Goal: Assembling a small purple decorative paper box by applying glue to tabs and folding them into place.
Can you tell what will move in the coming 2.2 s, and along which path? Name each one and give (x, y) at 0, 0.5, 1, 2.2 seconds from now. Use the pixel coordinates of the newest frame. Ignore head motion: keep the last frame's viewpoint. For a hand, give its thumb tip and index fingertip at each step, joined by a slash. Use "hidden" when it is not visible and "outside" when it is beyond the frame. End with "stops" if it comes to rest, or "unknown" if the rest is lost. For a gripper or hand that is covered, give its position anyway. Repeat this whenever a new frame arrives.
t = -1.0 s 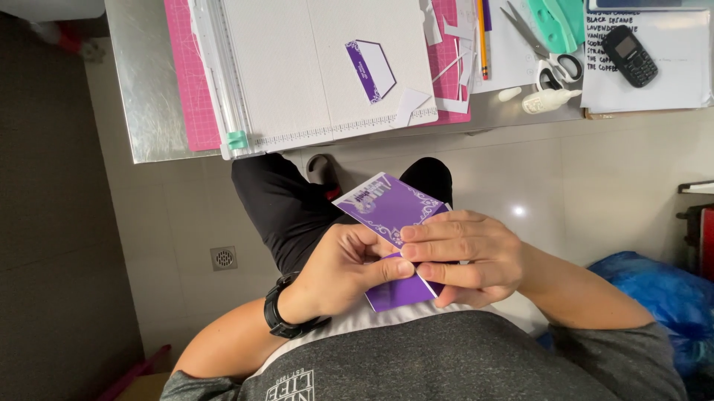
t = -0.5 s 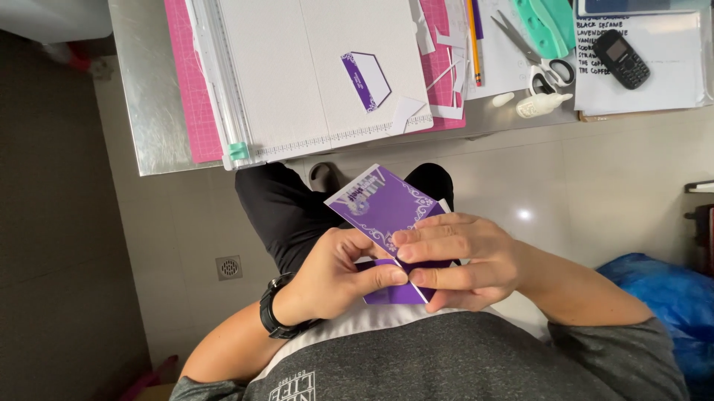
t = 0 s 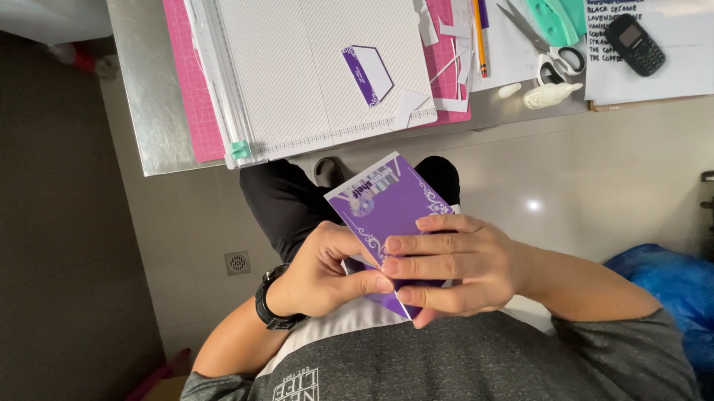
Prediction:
purple decorative paper box: (393, 232) (384, 226) (371, 215) (372, 236)
right hand: (407, 327)/(399, 301) (397, 316)/(387, 292) (401, 301)/(398, 287) (418, 301)/(405, 273)

